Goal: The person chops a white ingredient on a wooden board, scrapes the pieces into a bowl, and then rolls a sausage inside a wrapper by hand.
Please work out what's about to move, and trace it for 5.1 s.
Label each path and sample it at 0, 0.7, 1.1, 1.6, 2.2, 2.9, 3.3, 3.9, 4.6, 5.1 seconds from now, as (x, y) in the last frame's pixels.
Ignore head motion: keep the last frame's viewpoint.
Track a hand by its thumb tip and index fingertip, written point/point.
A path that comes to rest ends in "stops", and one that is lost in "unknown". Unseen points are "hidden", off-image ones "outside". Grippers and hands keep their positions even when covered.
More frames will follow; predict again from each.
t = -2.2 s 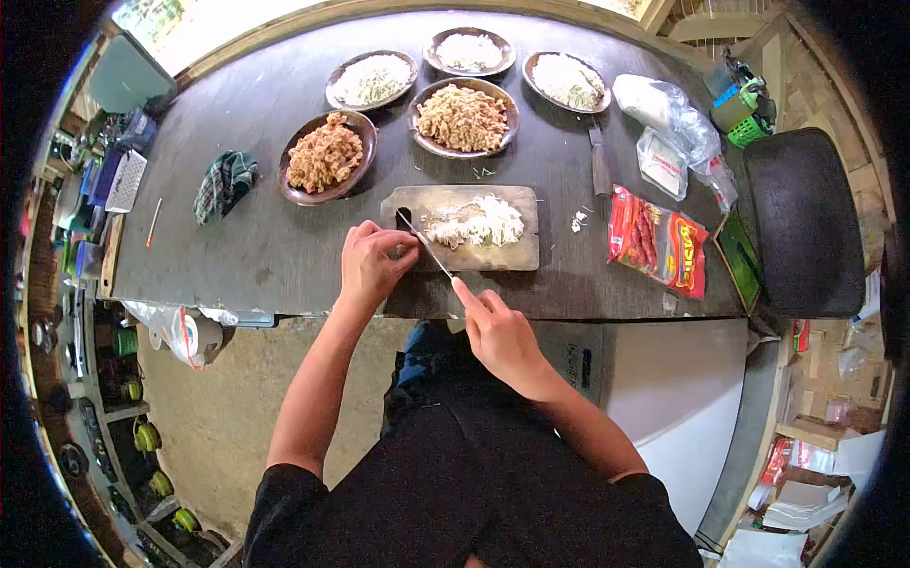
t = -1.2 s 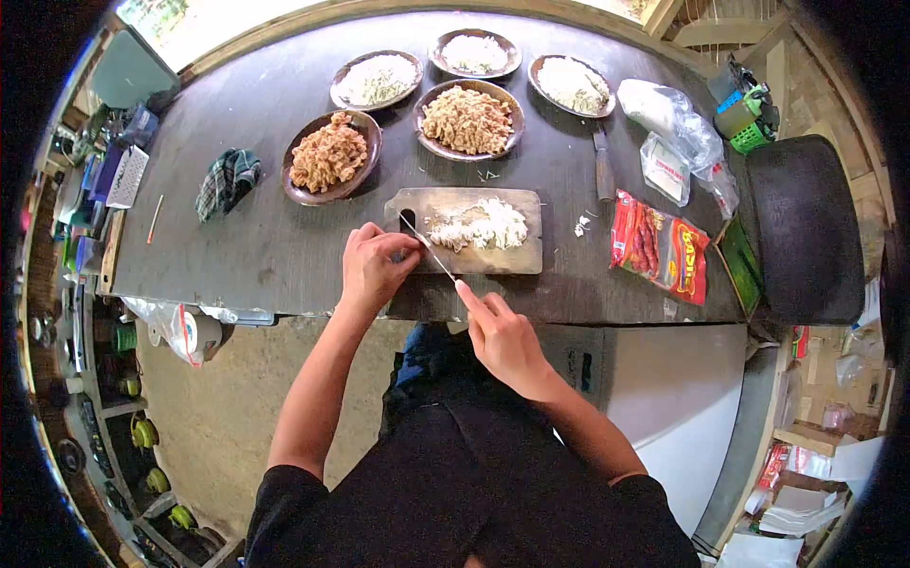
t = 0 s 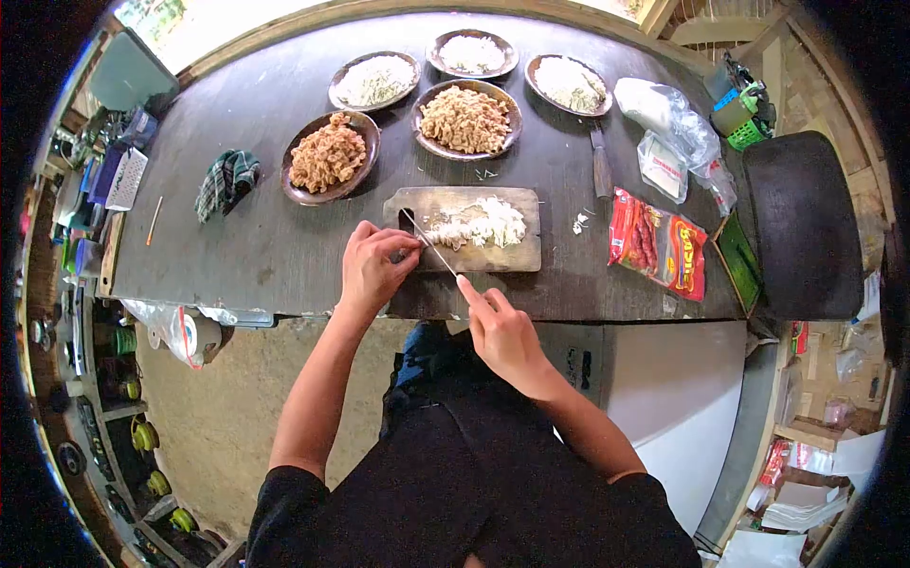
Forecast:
green-handled kitchen knife: (445, 261) (441, 266) (437, 257) (435, 260) (488, 259) (459, 264) (462, 259) (456, 255) (460, 259) (451, 250)
left hand: (414, 255)/(413, 244) (410, 254)/(411, 243) (412, 253)/(410, 242) (413, 253)/(412, 243) (435, 250)/(432, 243) stops
right hand: (472, 314)/(462, 275) (469, 317)/(459, 279) (465, 312)/(454, 271) (462, 313)/(452, 273) (501, 312)/(501, 273) (481, 317)/(473, 279) (483, 312)/(476, 273) (479, 309)/(472, 270) (484, 312)/(477, 272) (476, 304)/(469, 265)

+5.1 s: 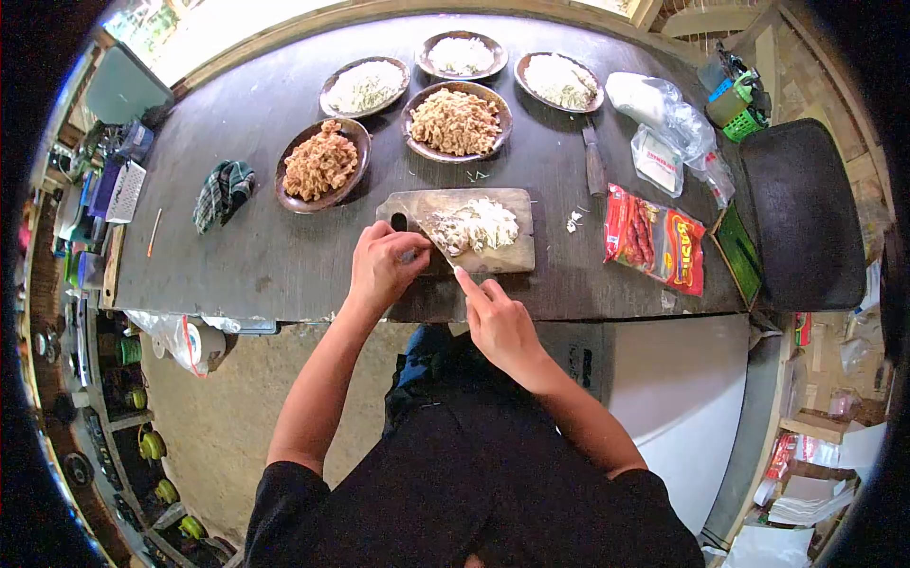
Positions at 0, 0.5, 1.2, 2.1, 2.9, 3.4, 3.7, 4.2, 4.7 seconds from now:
green-handled kitchen knife: (444, 253) (447, 261) (445, 261) (454, 267) (450, 268) (452, 272) (443, 262) (445, 264) (447, 269)

